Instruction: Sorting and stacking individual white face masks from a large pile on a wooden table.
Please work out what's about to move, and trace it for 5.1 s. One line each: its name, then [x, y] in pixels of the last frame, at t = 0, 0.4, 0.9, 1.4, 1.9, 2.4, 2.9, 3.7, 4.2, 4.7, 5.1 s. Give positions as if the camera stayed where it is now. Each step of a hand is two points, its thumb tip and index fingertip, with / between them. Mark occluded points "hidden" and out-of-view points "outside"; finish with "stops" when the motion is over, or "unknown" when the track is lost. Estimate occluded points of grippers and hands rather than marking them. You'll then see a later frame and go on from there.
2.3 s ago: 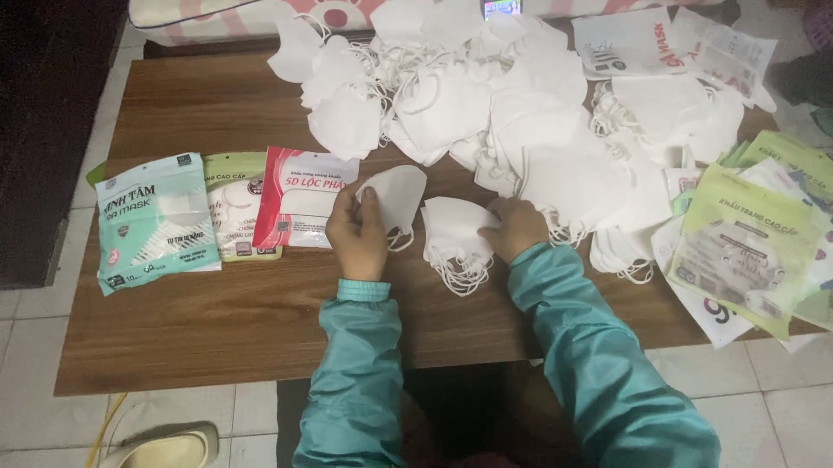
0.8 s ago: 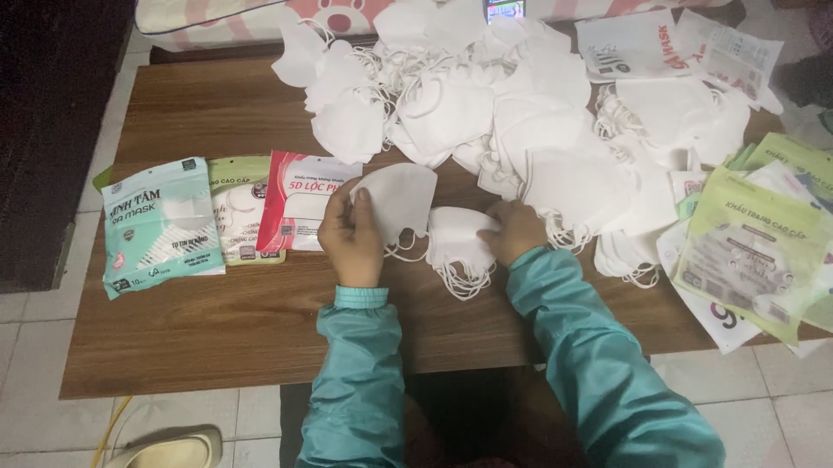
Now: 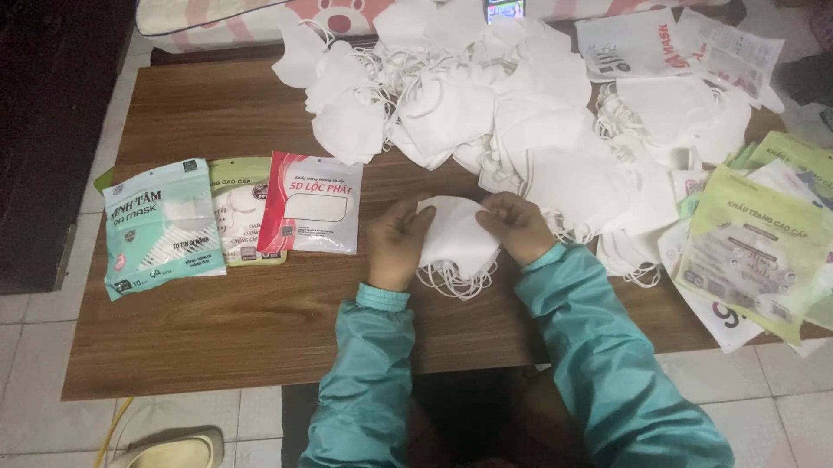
stack of white face masks: [458, 254] [460, 240] [463, 236] [488, 221] [459, 232] [460, 234] [462, 233] [450, 228] [445, 232] [458, 233] [466, 226]
small bunch of white face masks: [456, 231] [398, 199] [402, 202] [415, 217] hidden hidden hidden hidden hidden hidden [415, 213]
left hand: [429, 208]/[428, 198] [373, 192]/[369, 179] [368, 194]/[364, 182] [384, 198]/[382, 188] [417, 205]/[417, 197] [423, 209]/[425, 200] [423, 209]/[426, 200] [406, 204]/[403, 195] [401, 201]/[401, 191] [478, 232]/[432, 172] [385, 211]/[403, 190]
right hand: [480, 216]/[479, 209] [475, 235]/[490, 214] [486, 231]/[495, 217] [516, 207]/[519, 183] [488, 211]/[489, 187] [488, 214]/[484, 191] [489, 213]/[483, 192] [476, 225]/[486, 198] [485, 219]/[492, 190] [476, 215]/[480, 211] [478, 219]/[491, 208]

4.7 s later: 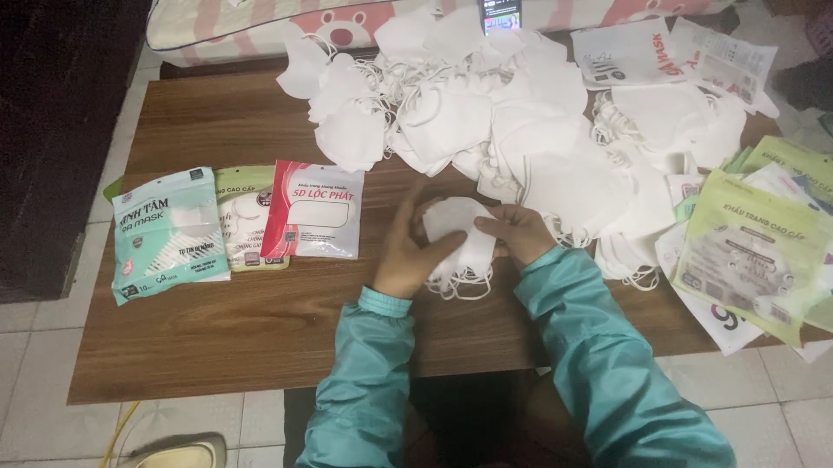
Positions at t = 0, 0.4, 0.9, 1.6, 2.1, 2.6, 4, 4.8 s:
stack of white face masks: [458, 238] [467, 232] [465, 233] [466, 223] [453, 231] [460, 228] [462, 241] [459, 242]
small bunch of white face masks: hidden [415, 218] [391, 211] hidden hidden hidden hidden hidden
left hand: [476, 235]/[431, 178] [386, 217]/[403, 196] [357, 210]/[364, 189] [405, 200]/[416, 201] [413, 206]/[417, 206] [412, 207]/[414, 206] [437, 226]/[444, 215] [433, 226]/[440, 216]
right hand: [476, 220]/[480, 216] [478, 224]/[491, 214] [483, 236]/[498, 219] [502, 204]/[505, 191] [483, 200]/[486, 206] [504, 202]/[504, 197] [585, 190]/[598, 177] [570, 200]/[598, 185]

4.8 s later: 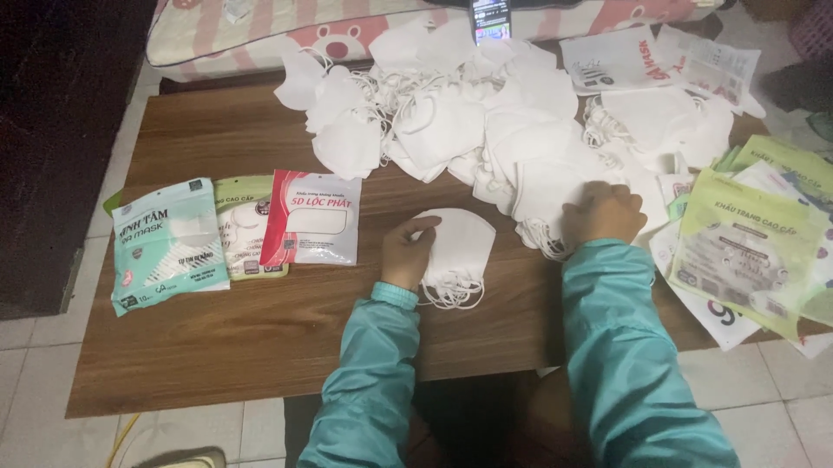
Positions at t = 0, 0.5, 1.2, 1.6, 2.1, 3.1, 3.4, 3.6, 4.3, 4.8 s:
white face mask: [549, 192] [549, 192] [546, 196] [541, 192] [473, 234] [470, 221] [464, 236] hidden hidden hidden
white face mask: hidden hidden hidden hidden hidden hidden hidden [554, 196] [561, 197] [520, 203]
left hand: [432, 233]/[438, 223] [431, 236]/[438, 226] [432, 238]/[439, 228] [430, 237]/[439, 228] [431, 218]/[431, 215] [408, 209]/[418, 217] [435, 222]/[436, 222] [429, 222]/[423, 223] [420, 218]/[422, 214] [431, 228]/[442, 214]
right hand: [565, 206]/[592, 191] [580, 200]/[588, 195] [568, 211]/[587, 189] [574, 190]/[584, 185] [502, 214]/[504, 193] [510, 211]/[511, 198] [518, 205]/[520, 192] [568, 201]/[595, 174] [595, 198]/[601, 183] [553, 189]/[562, 179]

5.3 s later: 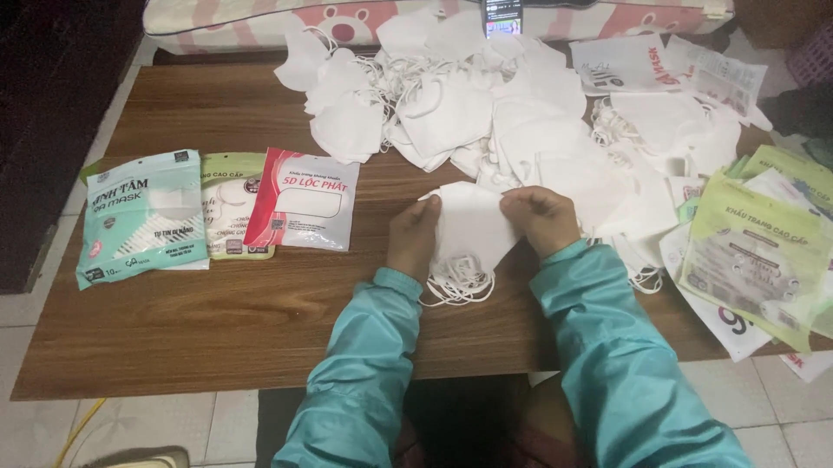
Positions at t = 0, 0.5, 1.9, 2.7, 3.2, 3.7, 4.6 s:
white face mask: [471, 224] [490, 218] [466, 227] hidden hidden hidden hidden
white face mask: hidden hidden [572, 185] [477, 210] [467, 223] hidden hidden
white face mask: hidden hidden hidden hidden [570, 182] [573, 183] [461, 221]
right hand: [505, 200]/[506, 195] [523, 192]/[520, 187] [575, 209]/[619, 176] [503, 197]/[512, 186] [575, 203]/[617, 171] [597, 181]/[613, 164] [485, 216]/[491, 210]

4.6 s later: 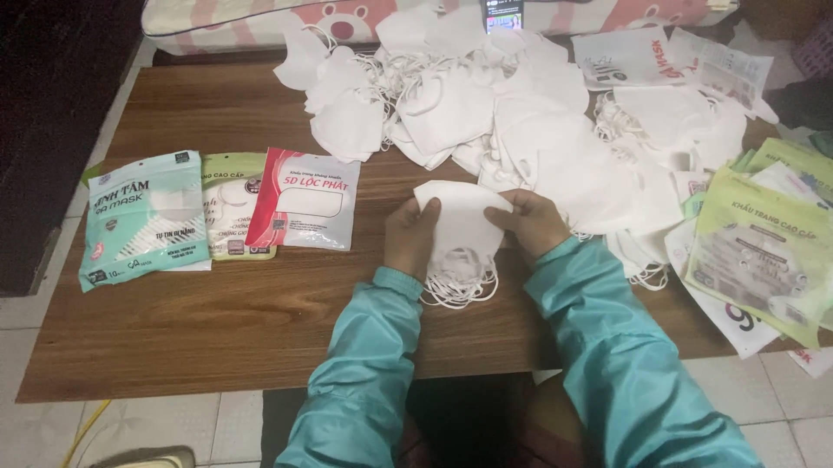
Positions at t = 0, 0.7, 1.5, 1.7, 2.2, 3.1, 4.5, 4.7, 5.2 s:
stack of white face masks: [461, 254] [446, 255] [520, 195] stops
white face mask: [462, 217] [406, 187] [434, 214] [433, 214] [436, 228] [445, 234] [455, 234] [452, 230] [420, 225]
white face mask: hidden hidden [529, 193] [526, 193] [459, 221] [447, 227] hidden hidden hidden
white face mask: hidden hidden hidden hidden hidden [520, 192] [464, 221] [457, 220] [471, 197]
left hand: [434, 197]/[434, 198] [366, 179]/[361, 176] [411, 194]/[402, 185] [406, 195]/[399, 186] [414, 194]/[407, 163] [420, 211]/[434, 200] [419, 187]/[428, 192] [409, 187]/[419, 192] [388, 187]/[399, 192]
right hand: [486, 212]/[491, 205] [447, 256]/[475, 205] [546, 207]/[570, 182] [556, 183]/[562, 182] [489, 202]/[493, 195] [530, 209]/[557, 177] [485, 202]/[488, 201] [481, 220]/[488, 202] [510, 201]/[511, 199]

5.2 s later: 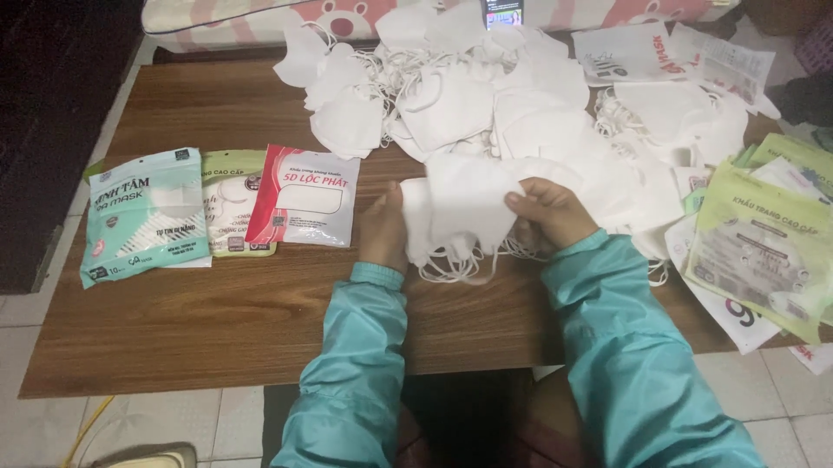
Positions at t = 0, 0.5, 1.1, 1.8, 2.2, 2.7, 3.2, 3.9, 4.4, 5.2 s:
white face mask: [420, 224] [446, 230] [449, 226] [455, 236] [450, 228] [451, 229] [440, 226] [448, 232] stops
white face mask: [471, 196] [450, 218] [450, 219] hidden hidden hidden hidden hidden hidden hidden
white face mask: hidden hidden [524, 192] [459, 230] [452, 220] hidden hidden hidden hidden hidden
white face mask: hidden hidden hidden hidden [530, 190] [524, 192] [513, 187] [451, 222] stops
left hand: [388, 185]/[399, 191] [425, 197]/[418, 189] [416, 208]/[425, 190] [439, 208]/[435, 193] [419, 204]/[422, 180] [421, 209]/[430, 194] [414, 191]/[418, 188] [416, 200]/[414, 183] [420, 207]/[430, 193] [417, 207]/[426, 194]
right hand: [510, 200]/[511, 198] [490, 215]/[492, 208] [545, 208]/[557, 191] [477, 214]/[479, 206] [539, 205]/[575, 166] [551, 194]/[569, 172] [551, 168]/[552, 165] [541, 195]/[567, 168] [553, 205]/[571, 178] [558, 184]/[568, 165]

